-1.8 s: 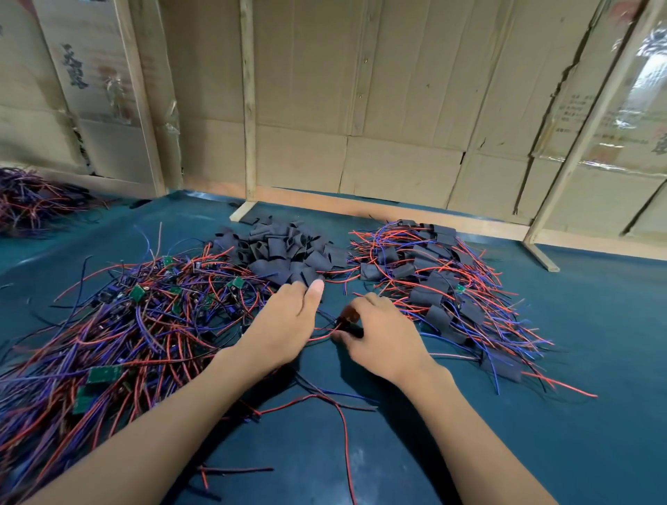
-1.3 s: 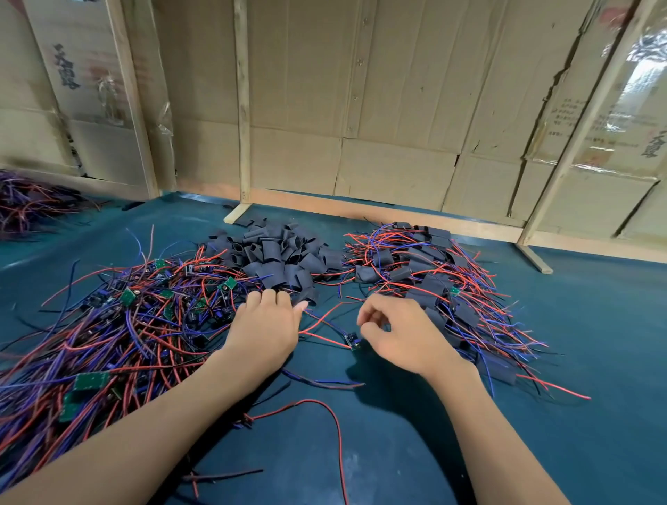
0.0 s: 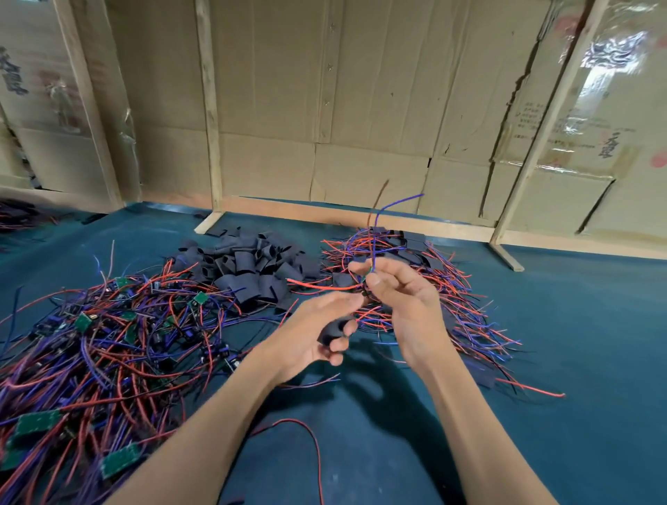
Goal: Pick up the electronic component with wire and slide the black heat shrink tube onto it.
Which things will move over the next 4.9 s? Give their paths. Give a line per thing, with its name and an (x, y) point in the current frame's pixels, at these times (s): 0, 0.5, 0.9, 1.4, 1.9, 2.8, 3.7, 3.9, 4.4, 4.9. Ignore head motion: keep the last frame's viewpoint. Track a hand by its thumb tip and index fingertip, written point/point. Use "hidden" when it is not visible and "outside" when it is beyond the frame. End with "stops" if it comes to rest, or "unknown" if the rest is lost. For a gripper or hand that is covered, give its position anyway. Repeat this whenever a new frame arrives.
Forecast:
small green circuit board with wires: (369, 293) (354, 295) (370, 290) (438, 279) (413, 315) (411, 312) (401, 343) (401, 346) (403, 349) (386, 309)
black heat shrink tube: (333, 331) (337, 341) (344, 335) (354, 330) (342, 302) (349, 306) (347, 307) stops
left hand: (365, 294)/(371, 302) (365, 319)/(365, 329) (368, 325)/(360, 335) (368, 327)/(371, 322) (354, 310)/(343, 265) (358, 314)/(362, 282) (350, 319)/(355, 279) (348, 319)/(353, 279) (348, 320)/(356, 283) (342, 318)/(352, 283)
right hand: (369, 277)/(364, 264) (359, 293)/(345, 275) (380, 293)/(369, 280) (501, 203)/(443, 209) (397, 288)/(380, 279) (393, 288)/(389, 290) (389, 342)/(379, 306) (383, 358)/(391, 341) (388, 356)/(395, 341) (379, 319)/(371, 296)

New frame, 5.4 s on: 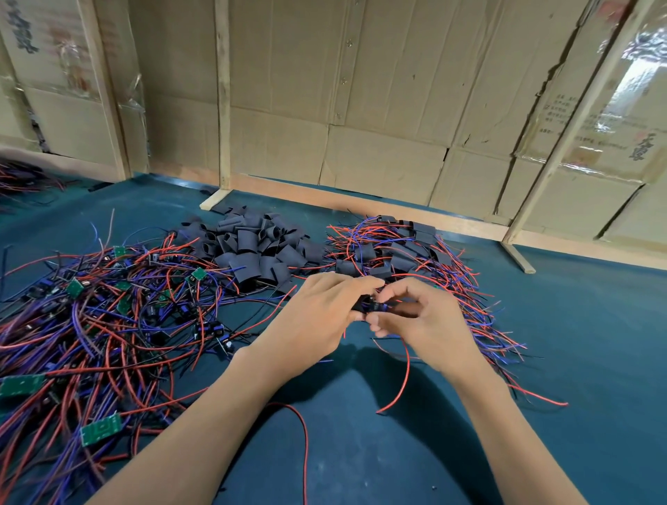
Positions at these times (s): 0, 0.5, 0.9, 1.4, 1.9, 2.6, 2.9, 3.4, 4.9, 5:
small green circuit board with wires: (375, 306) (370, 307) (392, 281) (397, 287) (402, 293) hidden hidden hidden hidden hidden
black heat shrink tube: (361, 303) (364, 305) (392, 281) (397, 287) (402, 293) hidden hidden hidden hidden hidden
small green circuit board with wires: (224, 345) (224, 345) (224, 345) hidden hidden (380, 285) (409, 310) (400, 325) (425, 312) (424, 307)
black heat shrink tube: hidden hidden hidden hidden (315, 302) hidden hidden hidden (330, 283) (328, 283)
left hand: (357, 313)/(374, 280) (364, 319)/(373, 278) (367, 313)/(362, 254) (296, 287)/(282, 286) (390, 319)/(404, 320) (368, 316)/(378, 300) (330, 302)/(323, 280) (325, 305)/(311, 291) (334, 300)/(330, 257) (334, 300)/(328, 256)
right hand: (372, 321)/(382, 304) (374, 308)/(376, 299) (409, 303)/(401, 279) (388, 294)/(381, 268) (350, 319)/(339, 306) (407, 272)/(394, 270) (414, 269)/(398, 274) (379, 282)/(361, 299) (405, 300)/(398, 297) (401, 301)/(395, 296)

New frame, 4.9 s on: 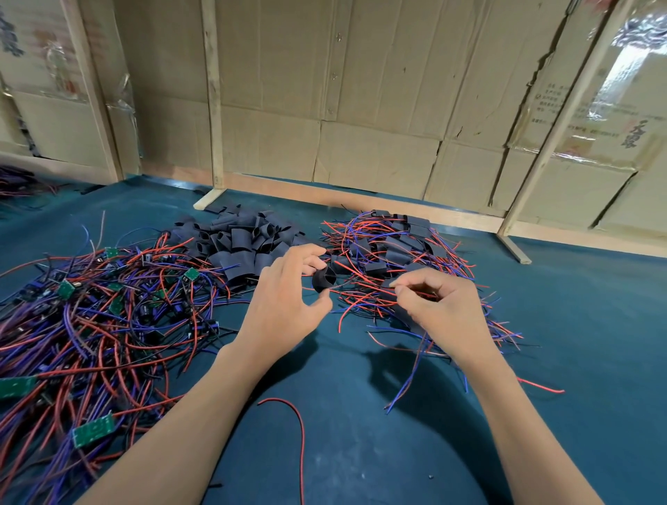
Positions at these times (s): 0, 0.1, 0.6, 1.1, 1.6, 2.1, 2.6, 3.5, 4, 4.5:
small green circuit board with wires: (419, 304) (418, 299) (417, 300) (409, 308) (399, 303) (357, 296) (354, 296) (362, 291) (397, 287) hidden
black heat shrink tube: (323, 278) (322, 278) (319, 276) (314, 279) (332, 290) (340, 293) (336, 287) (358, 291) (397, 287) hidden
left hand: (329, 295)/(323, 252) (328, 295)/(321, 251) (323, 292)/(316, 249) (319, 294)/(314, 252) (330, 306)/(342, 267) (338, 309)/(349, 271) (337, 305)/(343, 267) (356, 306)/(355, 269) (263, 288)/(236, 280) (247, 293)/(229, 278)
right hand: (399, 293)/(392, 290) (395, 294)/(388, 289) (393, 295)/(386, 288) (383, 305)/(376, 297) (372, 295)/(366, 289) (371, 307)/(366, 287) (367, 302)/(364, 294) (382, 303)/(378, 289) (446, 275)/(445, 249) (376, 299)/(363, 282)

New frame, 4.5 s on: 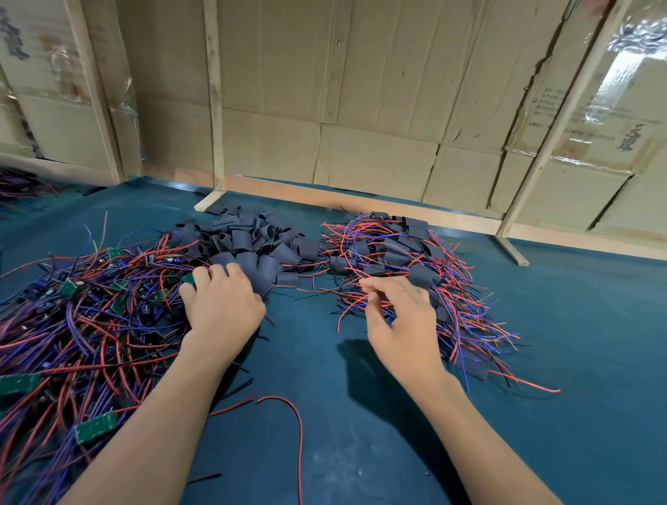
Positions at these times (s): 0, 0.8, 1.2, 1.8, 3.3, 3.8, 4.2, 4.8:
small green circuit board with wires: hidden (281, 253) (333, 283) (371, 279) (397, 296) (401, 297) (409, 297) (427, 295)
black heat shrink tube: hidden hidden hidden (263, 294) (293, 296) (300, 311) (307, 324) (305, 330)
left hand: (247, 293)/(229, 278) (296, 256)/(288, 226) (342, 288)/(343, 261) (343, 286)/(350, 279) (286, 301)/(278, 283) (313, 306)/(311, 275) (328, 339)/(322, 285) (317, 343)/(315, 318)
right hand: (374, 299)/(361, 282) (369, 304)/(357, 289) (354, 294)/(341, 302) (374, 277)/(371, 277) (388, 285)/(376, 288) (391, 283)/(379, 287) (396, 282)/(386, 286) (409, 285)/(408, 292)

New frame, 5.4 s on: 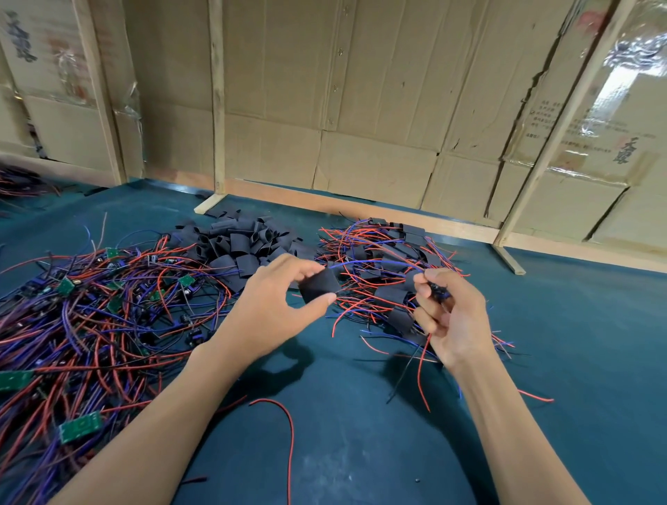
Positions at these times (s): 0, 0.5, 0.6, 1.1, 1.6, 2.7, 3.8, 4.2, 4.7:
small green circuit board with wires: (439, 293) (441, 290) (439, 290) (434, 303) (362, 304) (351, 299) (390, 295) hidden hidden
black heat shrink tube: (319, 285) (319, 271) (319, 271) (310, 266) (333, 303) (333, 299) (390, 295) hidden hidden
left hand: (330, 297)/(324, 272) (324, 285)/(318, 255) (322, 284)/(316, 254) (318, 282)/(317, 249) (339, 317)/(338, 289) (339, 313)/(341, 283) (237, 306)/(233, 304) (283, 264)/(281, 246) (354, 306)/(359, 281)
right hand: (424, 276)/(419, 281) (430, 275)/(424, 278) (426, 275)/(420, 279) (418, 288)/(416, 293) (372, 304)/(347, 278) (363, 302)/(357, 292) (452, 278)/(462, 254) (362, 299)/(353, 283) (327, 328)/(324, 326)

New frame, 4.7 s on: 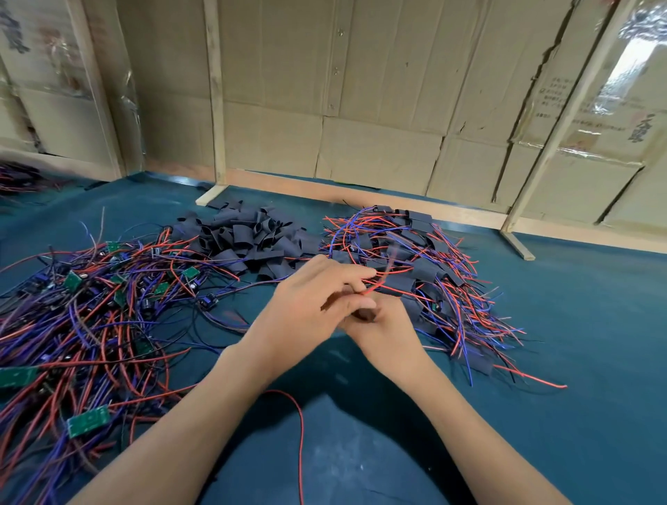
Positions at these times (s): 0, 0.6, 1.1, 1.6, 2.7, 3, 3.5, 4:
small green circuit board with wires: (364, 311) (353, 340) (389, 322) (372, 281) (413, 302) (409, 301) (412, 300) (400, 302)
black heat shrink tube: hidden hidden hidden hidden hidden (301, 300) (293, 278) (302, 243)
left hand: (362, 295)/(367, 269) (321, 275)/(323, 276) (370, 314)/(369, 317) (374, 317)/(363, 325) (304, 286)/(290, 272) (316, 295)/(298, 289) (308, 280)/(299, 255) (298, 236)/(311, 245)
right hand: (334, 318)/(331, 316) (343, 310)/(341, 279) (418, 240)/(380, 248) (376, 274)/(361, 272) (398, 271)/(384, 263) (393, 285)/(377, 281) (391, 274)/(375, 279) (368, 283)/(356, 285)

